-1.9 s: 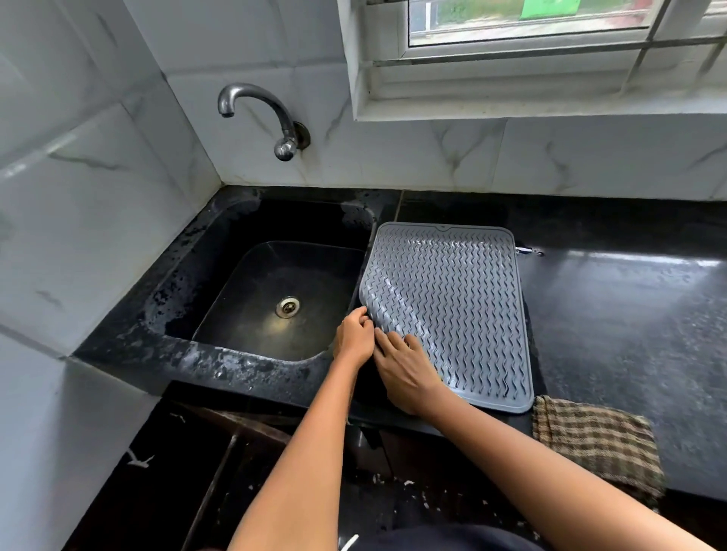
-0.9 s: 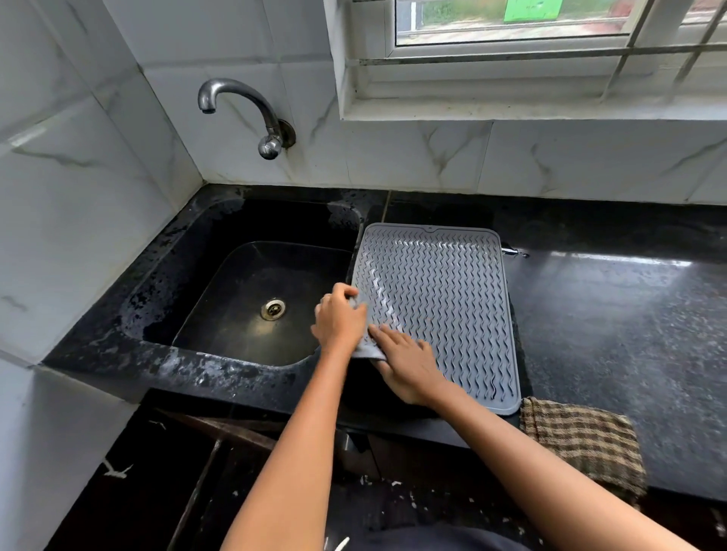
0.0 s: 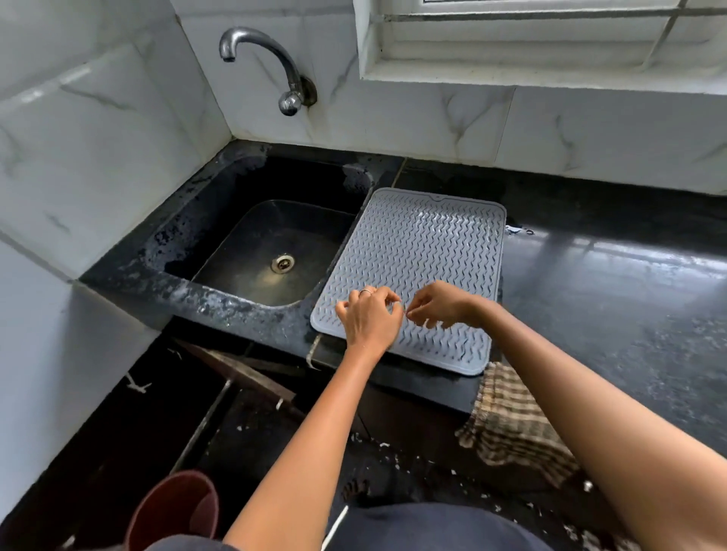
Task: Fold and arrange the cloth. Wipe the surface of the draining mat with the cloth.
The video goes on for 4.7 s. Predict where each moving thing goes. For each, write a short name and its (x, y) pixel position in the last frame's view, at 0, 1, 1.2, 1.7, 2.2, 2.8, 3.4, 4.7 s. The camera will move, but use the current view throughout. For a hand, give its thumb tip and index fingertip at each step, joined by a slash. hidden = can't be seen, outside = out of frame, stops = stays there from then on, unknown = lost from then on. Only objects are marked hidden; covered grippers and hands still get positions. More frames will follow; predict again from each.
brown checkered cloth: (513, 420) (567, 428) (547, 388) (546, 311) (452, 264) (434, 246) (443, 223) (486, 238)
left hand: (396, 298)/(396, 297) (537, 375)/(520, 380) (536, 335)/(532, 338) (509, 313)/(517, 307) (441, 239)/(448, 232) (428, 221)/(419, 193) (432, 218)/(422, 190) (448, 215)/(446, 232)
right hand: (411, 314)/(411, 320) (563, 404)/(550, 393) (568, 364)/(531, 343) (530, 251)/(505, 230) (462, 257)/(442, 220) (463, 255)/(453, 251) (467, 217)/(494, 205) (471, 222)/(458, 212)

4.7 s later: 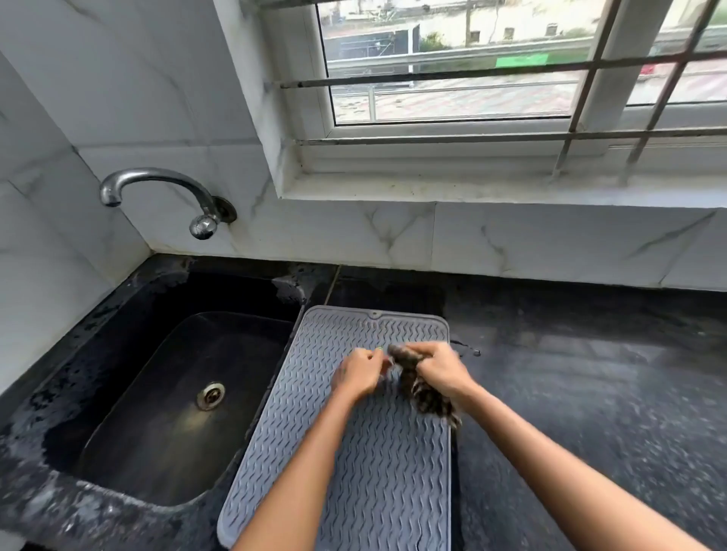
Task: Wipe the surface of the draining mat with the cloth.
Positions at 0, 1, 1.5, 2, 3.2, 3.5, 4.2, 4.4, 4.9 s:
brown checkered cloth: (425, 389) (469, 332) (487, 308) (460, 396) (467, 354) (467, 407) (468, 396) (473, 471) (462, 407)
left hand: (383, 350)/(385, 364) (367, 339)/(362, 313) (370, 338)/(364, 311) (397, 352)/(392, 321) (397, 368)/(398, 339) (396, 366)/(398, 339) (390, 388)/(395, 355) (391, 389)/(395, 355) (383, 409)/(390, 375)
right hand: (408, 361)/(393, 348) (386, 314)/(369, 305) (442, 307)/(442, 309) (409, 374)/(414, 370) (428, 342)/(424, 318) (422, 386)/(414, 378) (421, 381)/(412, 359) (414, 446)/(403, 440) (422, 388)/(412, 368)

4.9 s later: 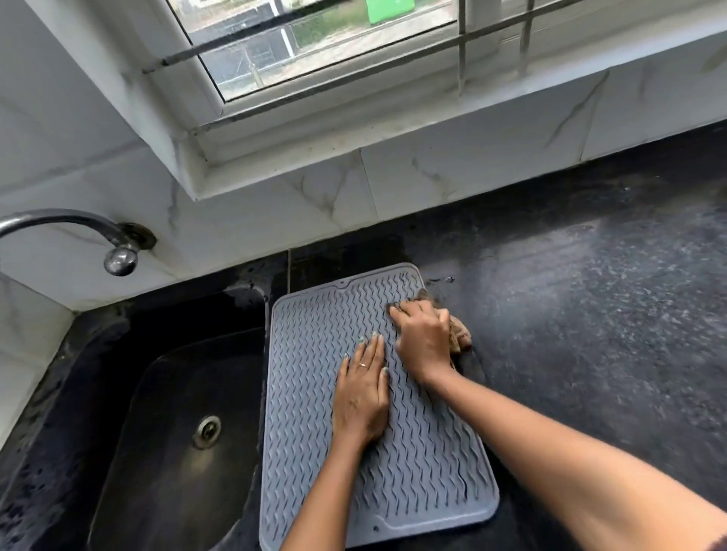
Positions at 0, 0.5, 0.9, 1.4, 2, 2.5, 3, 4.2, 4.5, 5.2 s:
brown checkered cloth: (454, 332) (457, 330) (497, 411) (511, 454) (534, 503) (525, 509) (374, 362) (411, 301) (372, 287) (405, 287)
left hand: (383, 365)/(378, 331) (387, 385)/(376, 348) (385, 388)/(373, 356) (389, 421)/(373, 386) (393, 442)/(373, 406) (390, 443)/(372, 407) (347, 397)/(345, 380) (341, 305)/(333, 279) (325, 305)/(308, 286) (339, 308)/(333, 280)
right hand: (412, 330)/(396, 317) (409, 322)/(394, 303) (438, 385)/(426, 388) (452, 450)/(443, 453) (472, 509)/(460, 509) (461, 515)/(450, 516) (388, 357)/(370, 359) (358, 302)/(358, 303) (331, 295)/(316, 284) (359, 289)/(348, 276)

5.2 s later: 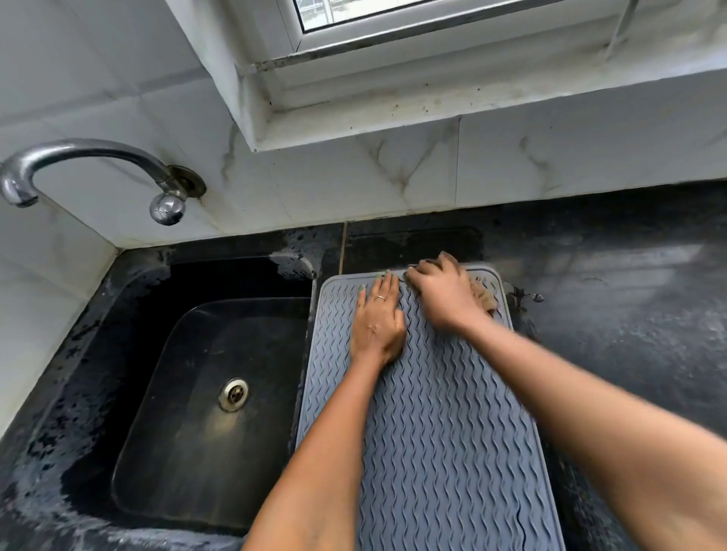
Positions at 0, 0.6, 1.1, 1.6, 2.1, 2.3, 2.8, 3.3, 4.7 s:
brown checkered cloth: (480, 296) (483, 302) (490, 318) (502, 395) (507, 440) (506, 400) (512, 507) (500, 476) outside
left hand: (397, 304)/(394, 270) (395, 302)/(392, 269) (399, 308)/(394, 275) (399, 335)/(395, 301) (395, 360)/(390, 323) (394, 373)/(386, 335) (387, 391)/(378, 352) (386, 437)/(377, 395) (378, 495)/(364, 446)
right hand: (425, 287)/(412, 268) (428, 285)/(418, 270) (435, 296)/(421, 290) (439, 377)/(423, 380) (446, 424)/(427, 434) (433, 366)/(421, 368) (435, 503)/(423, 511) (430, 480)/(407, 455) outside

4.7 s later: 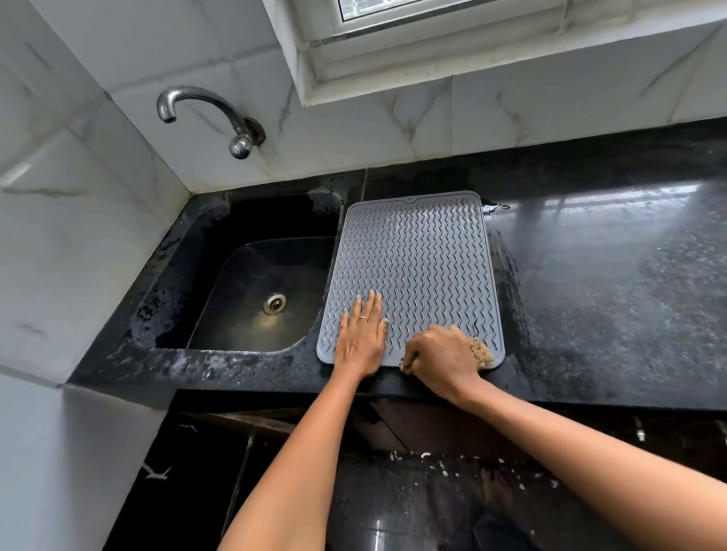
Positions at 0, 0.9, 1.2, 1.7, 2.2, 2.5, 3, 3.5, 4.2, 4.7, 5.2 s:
brown checkered cloth: (478, 353) (458, 363) (394, 292) (425, 213) (428, 230) (428, 209) (456, 184) (409, 242) (426, 237) (427, 234) (428, 217)
left hand: (383, 318)/(375, 292) (364, 318)/(358, 294) (351, 306)/(350, 284) (377, 221)/(373, 207) (373, 217)/(374, 197) (370, 203)/(366, 187) (366, 196)/(360, 189) (364, 193)/(365, 200) (367, 185)/(365, 195) (370, 192)/(365, 194) (369, 201)/(371, 207)
right hand: (411, 360)/(405, 364) (403, 374)/(383, 369) (398, 287)/(387, 289) (394, 199)/(387, 187) (392, 221)/(387, 226) (392, 197)/(380, 195) (419, 193)/(415, 201) (367, 232)/(365, 235) (386, 233)/(384, 241) (389, 218)/(389, 222) (389, 217)/(385, 206)

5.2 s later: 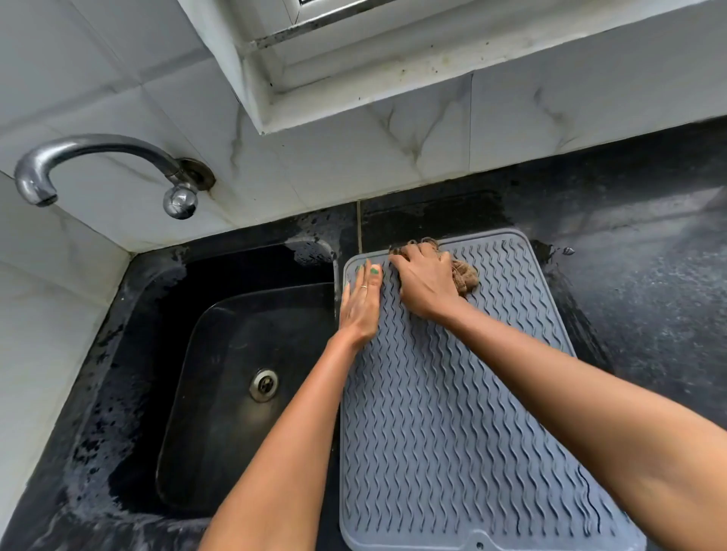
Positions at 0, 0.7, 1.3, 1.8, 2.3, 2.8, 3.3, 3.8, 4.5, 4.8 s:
brown checkered cloth: (460, 274) (456, 282) (455, 295) (482, 373) (499, 419) (487, 416) (485, 392) (501, 413) outside (466, 531)
left hand: (378, 267)/(375, 261) (377, 294)/(375, 270) (370, 326)/(363, 297) (373, 333)/(367, 302) (382, 352)/(375, 317) (381, 373)/(373, 336) (374, 377)/(372, 344) (383, 391)/(371, 353) (388, 407)/(376, 369) (401, 409)/(406, 390)
right hand: (405, 279)/(396, 260) (399, 279)/(393, 272) (396, 293)/(382, 279) (406, 362)/(394, 380) (432, 415)/(421, 428) (426, 412)/(408, 416) (424, 384)/(408, 381) (430, 392)/(409, 376) outside (465, 504)/(429, 482)

